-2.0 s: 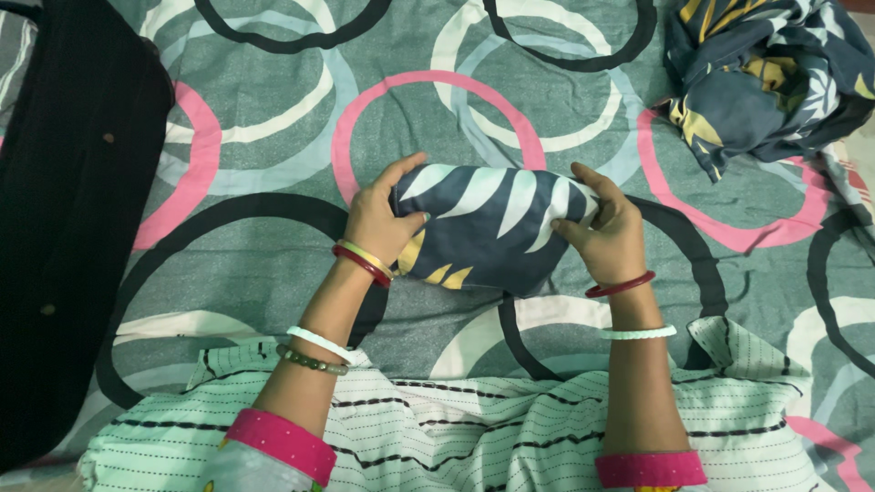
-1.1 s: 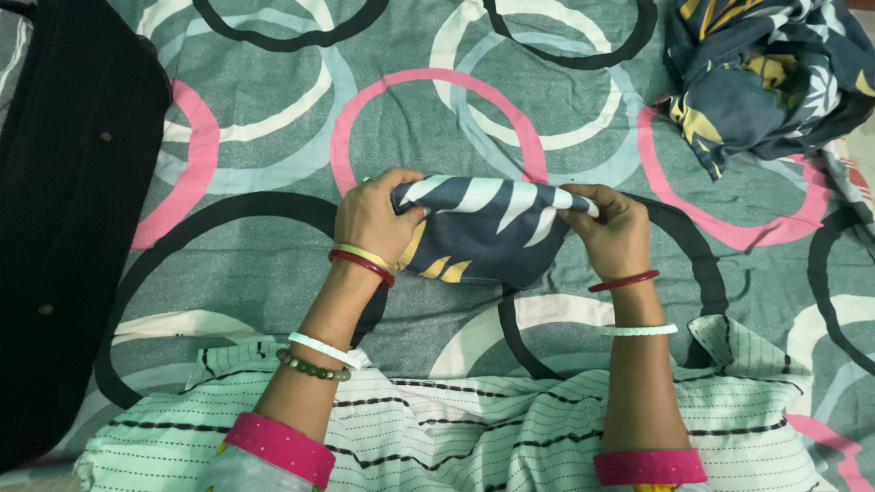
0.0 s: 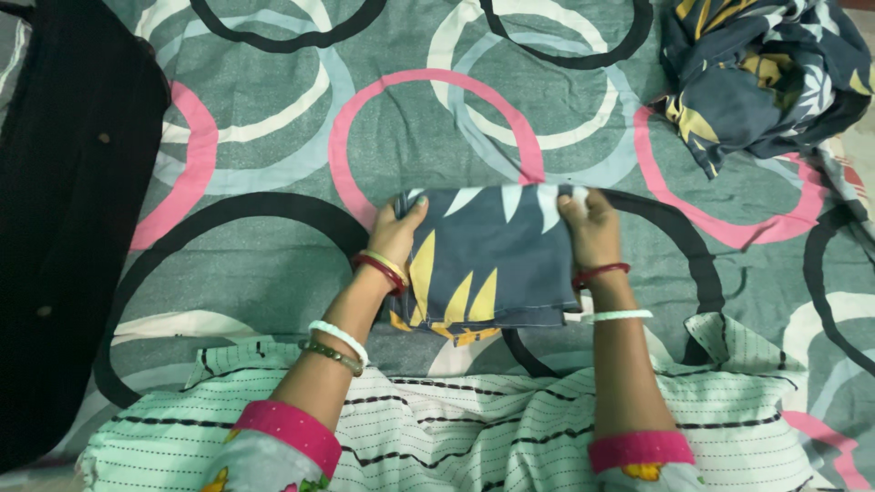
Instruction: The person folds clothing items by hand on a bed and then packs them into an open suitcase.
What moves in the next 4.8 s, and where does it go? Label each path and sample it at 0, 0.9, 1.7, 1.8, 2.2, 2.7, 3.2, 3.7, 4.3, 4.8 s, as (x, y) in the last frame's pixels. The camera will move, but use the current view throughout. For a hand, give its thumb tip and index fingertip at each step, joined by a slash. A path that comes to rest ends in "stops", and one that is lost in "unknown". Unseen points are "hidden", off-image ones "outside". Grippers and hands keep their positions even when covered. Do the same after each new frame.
left hand: (424, 200)/(425, 201) (429, 238)/(403, 213) (437, 259)/(412, 254) (435, 259)/(410, 250) (429, 277)/(404, 266) (433, 294)/(400, 280) (427, 300)/(396, 282) (426, 298)/(393, 284) (434, 264)/(390, 241) (506, 304)/(488, 244)
right hand: (562, 200)/(562, 196) (525, 244)/(537, 236) (528, 249)/(554, 239) (527, 253)/(552, 243) (542, 242)/(548, 255) (525, 277)/(561, 241) (521, 298)/(556, 239) (527, 297)/(553, 236) (520, 265)/(537, 256) (522, 267)/(536, 258)

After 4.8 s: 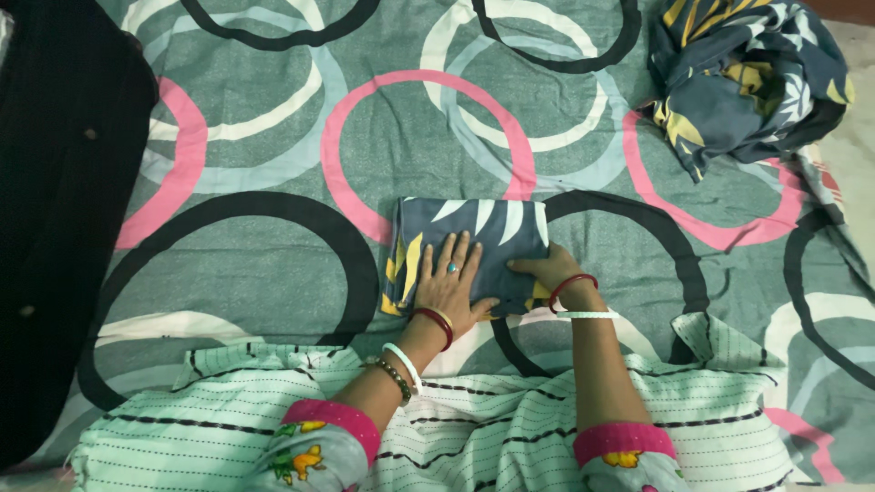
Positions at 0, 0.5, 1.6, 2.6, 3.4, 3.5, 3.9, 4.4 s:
folded navy leaf-print cloth: (468, 256) (466, 256) (439, 244) (424, 248) (424, 251) (422, 252) (470, 214) (485, 232)
left hand: (498, 302)/(480, 242) (495, 284)/(463, 231) (402, 205)/(417, 219) (425, 208)/(393, 209) (415, 221)/(378, 220) (417, 229)/(386, 229) (470, 256)/(464, 220) (462, 220)/(442, 207)
right hand: (513, 265)/(526, 257) (515, 259)/(525, 249) (425, 273)/(428, 221) (410, 276)/(429, 221) (424, 261)/(437, 216) (422, 263)/(434, 218) (469, 210)/(457, 214) (503, 207)/(488, 211)

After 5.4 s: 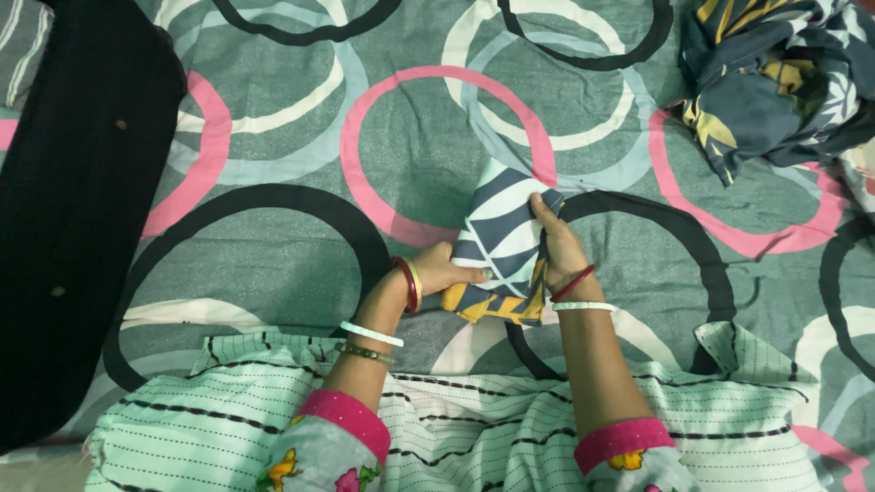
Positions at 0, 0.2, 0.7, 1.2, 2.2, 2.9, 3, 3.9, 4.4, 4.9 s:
folded navy leaf-print cloth: (505, 243) (501, 239) (492, 244) (487, 240) (484, 237) (495, 206) (495, 195) (495, 167) (499, 177) (496, 222)
left hand: (485, 276)/(466, 263) (480, 259)/(458, 231) (505, 231)/(481, 206) (423, 207)/(424, 210) (494, 289)/(483, 242) (482, 131)/(500, 117) (489, 112)/(509, 100) (483, 76)/(508, 71) (493, 106)/(511, 100) (491, 197)/(501, 193)
right hand: (535, 197)/(517, 197) (532, 199)/(520, 200) (519, 199)/(501, 203) (560, 206)/(559, 198) (557, 229)/(548, 237) (497, 249)/(491, 230) (486, 252)/(483, 219) (444, 200)/(443, 159) (440, 197)/(442, 168) (595, 186)/(577, 187)

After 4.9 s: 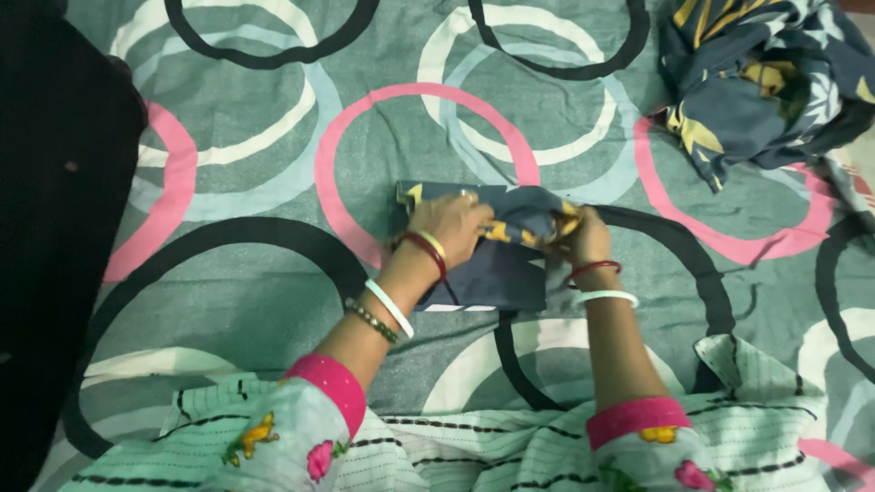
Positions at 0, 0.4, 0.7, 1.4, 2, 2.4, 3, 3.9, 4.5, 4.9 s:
folded navy leaf-print cloth: (481, 246) (473, 255) (474, 254) (468, 252) (469, 255) (472, 255) (469, 254) (447, 251) (435, 235) (426, 248)
left hand: (474, 224)/(484, 219) (454, 280)/(467, 271) (469, 305)/(461, 283) (460, 261)/(440, 212) (428, 244)/(368, 214) (429, 252)/(422, 245) (425, 252)/(406, 241) (438, 232)/(444, 228) (427, 225)/(422, 222) (413, 232)/(396, 226)
right hand: (582, 204)/(564, 205) (542, 265)/(543, 255) (540, 278)/(558, 257) (465, 270)/(495, 223) (533, 241)/(569, 225) (515, 258)/(525, 255) (516, 258)/(525, 240) (471, 252)/(491, 211) (407, 298)/(415, 243) (427, 259)/(462, 203)

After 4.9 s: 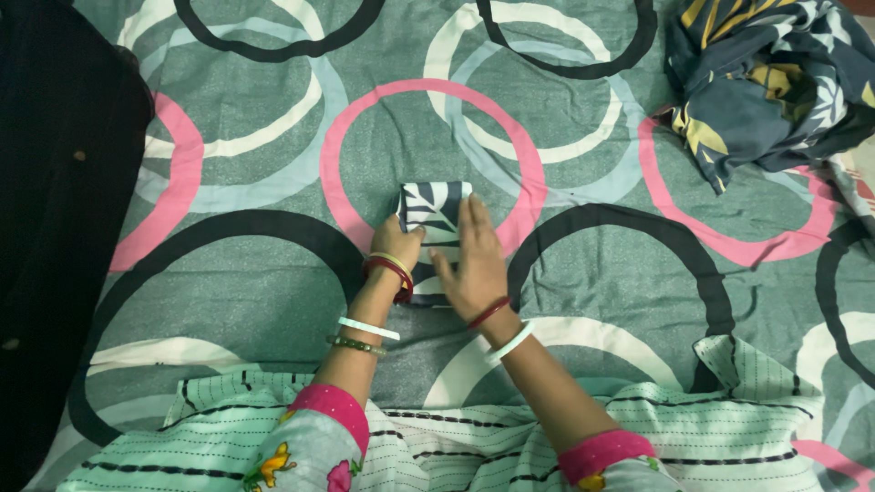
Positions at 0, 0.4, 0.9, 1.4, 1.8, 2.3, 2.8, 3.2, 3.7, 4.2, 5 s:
folded navy leaf-print cloth: (433, 242) (450, 232) (448, 235) (448, 235) (450, 219) (445, 232) (444, 234) (444, 233) (488, 214) (489, 236) (503, 246)
left hand: (421, 227)/(405, 222) (435, 230)/(413, 204) (436, 234)/(425, 196) (438, 236)/(427, 196) (455, 238)/(456, 205) (445, 239)/(437, 201) (438, 238)/(425, 194) (437, 229)/(390, 212) (512, 272)/(495, 223) (473, 213)/(461, 200) (480, 288)/(468, 275)
right hand: (434, 252)/(467, 198) (440, 267)/(455, 217) (439, 267)/(470, 215) (438, 264)/(469, 212) (441, 264)/(463, 213) (438, 262)/(467, 213) (440, 259)/(463, 216) (444, 254)/(462, 215) (496, 214)/(491, 217) (502, 215)/(493, 210) (522, 204)/(523, 200)

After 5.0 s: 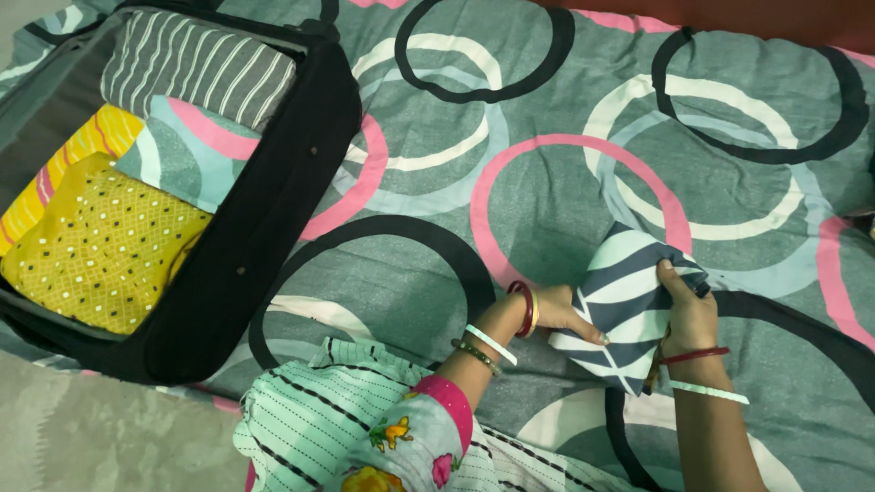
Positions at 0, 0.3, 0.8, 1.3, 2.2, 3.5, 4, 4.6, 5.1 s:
folded navy leaf-print cloth: (630, 305) (632, 301) (635, 284) (629, 280) (593, 282) (154, 280) (55, 264) (45, 180) (82, 62)
left hand: (598, 342)/(584, 326) (597, 335)/(583, 321) (611, 313)/(600, 295) (611, 288)/(599, 275) (585, 306)/(580, 296) (146, 312)/(109, 272) (17, 322)/(21, 294) (65, 222)/outside (82, 99)/(27, 84)
right hand: (662, 266)/(662, 261) (667, 264)/(665, 259) (648, 270)/(648, 259) (633, 272)/(637, 263) (600, 296)/(605, 281) (184, 292)/(189, 283) (99, 275)/(105, 232) (78, 195)/(76, 171) (125, 77)/(147, 41)

